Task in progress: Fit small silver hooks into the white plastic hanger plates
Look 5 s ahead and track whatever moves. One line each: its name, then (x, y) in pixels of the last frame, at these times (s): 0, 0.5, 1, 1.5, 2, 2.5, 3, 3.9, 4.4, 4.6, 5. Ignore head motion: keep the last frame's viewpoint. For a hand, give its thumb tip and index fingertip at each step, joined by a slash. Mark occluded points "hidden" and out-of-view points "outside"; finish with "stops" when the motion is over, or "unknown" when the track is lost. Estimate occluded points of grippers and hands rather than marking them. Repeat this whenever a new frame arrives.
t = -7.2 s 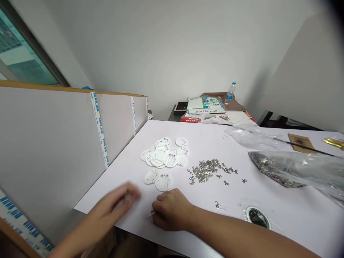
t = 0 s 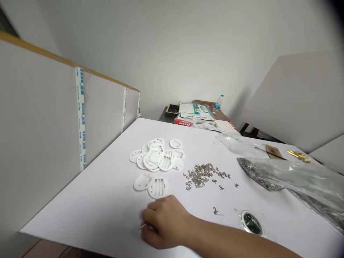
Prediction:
second bunch of white plastic plates: hidden hidden outside (169, 152) (172, 160) (179, 164) (177, 158) (183, 161) stops
thin metal tool: (143, 226) (142, 230) (149, 255) (147, 253) (146, 236) (151, 250) (214, 223) (245, 173) (244, 173) (242, 175) (247, 171)
right hand: (148, 231)/(153, 226) (150, 233)/(154, 229) (156, 254)/(155, 245) (153, 253)/(153, 241) (155, 233)/(157, 227) (157, 248)/(160, 236) (212, 219)/(213, 223) (242, 172)/(238, 179) (241, 175)/(237, 181) (239, 177)/(236, 183) (245, 171)/(240, 178)

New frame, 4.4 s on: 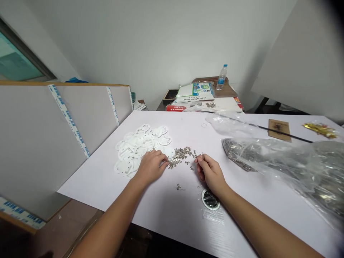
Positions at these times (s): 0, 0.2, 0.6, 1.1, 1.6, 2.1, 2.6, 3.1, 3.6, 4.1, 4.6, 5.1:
thin metal tool: (203, 156) (202, 157) (207, 154) (215, 145) (212, 145) (211, 146) (214, 147) (218, 151) stops
round white plastic plate: hidden hidden hidden hidden (169, 150) (168, 149) (171, 141) (207, 149) (204, 153) stops
left hand: (168, 161)/(167, 164) (166, 158)/(166, 163) (166, 160)/(165, 164) (159, 159)/(162, 163) (164, 143)/(173, 142) (174, 150)/(168, 146) (175, 142)/(175, 135) (204, 149)/(205, 141) (194, 146)/(192, 139) (188, 141)/(190, 147) (190, 144)/(190, 143) (191, 145)/(190, 145)
right hand: (198, 158)/(196, 164) (197, 160)/(196, 165) (204, 154)/(200, 160) (212, 146)/(205, 148) (210, 146)/(203, 150) (209, 147)/(202, 150) (211, 149)/(203, 152) (207, 149)/(210, 145) (205, 149)/(205, 149) stops

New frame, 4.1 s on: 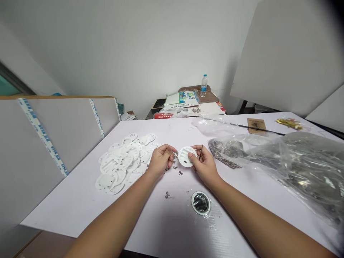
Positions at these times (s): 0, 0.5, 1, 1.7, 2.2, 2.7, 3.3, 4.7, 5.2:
left hand: (172, 145)/(175, 151) (175, 148)/(175, 147) (175, 148)/(175, 149) (178, 152)/(177, 151) (178, 150)/(180, 147) (176, 150)/(175, 147) (176, 151)/(175, 153) (176, 148)/(176, 146) (177, 151)/(177, 150)

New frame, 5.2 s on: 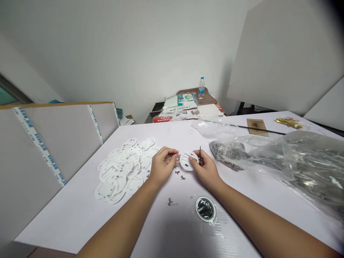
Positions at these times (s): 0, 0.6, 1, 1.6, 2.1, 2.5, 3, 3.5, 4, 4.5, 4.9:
thin metal tool: (200, 154) (198, 154) (196, 154) (198, 153) (197, 153) (197, 153) (199, 152) (185, 149) (170, 145) (154, 142) (179, 159)
left hand: (178, 156)/(179, 155) (181, 159)/(183, 157) (182, 158)/(181, 158) (184, 158)/(181, 160) (184, 158)/(182, 161) (185, 158)/(181, 159) (186, 159)/(182, 159) (183, 158)/(183, 156) (193, 168)/(193, 164) (160, 144)/(163, 145) (177, 161)/(185, 158)
right hand: (190, 158)/(190, 157) (189, 159)/(189, 158) (188, 159)/(187, 159) (190, 157)/(188, 160) (190, 157)/(189, 160) (189, 158)/(188, 162) (191, 157)/(190, 160) (183, 171)/(187, 151) (184, 173)/(183, 156) (184, 168)/(191, 151) (186, 167)/(190, 150)

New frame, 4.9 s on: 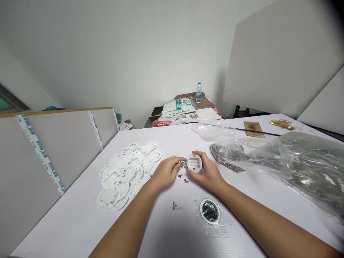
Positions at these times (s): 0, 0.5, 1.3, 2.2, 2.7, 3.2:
thin metal tool: (182, 162) (184, 163) (185, 163) (187, 167) stops
right hand: (189, 170)/(193, 153) (194, 165)/(191, 154) (195, 164)/(189, 158) (196, 164)/(190, 158) (195, 165)/(191, 163) (195, 164)/(192, 165)

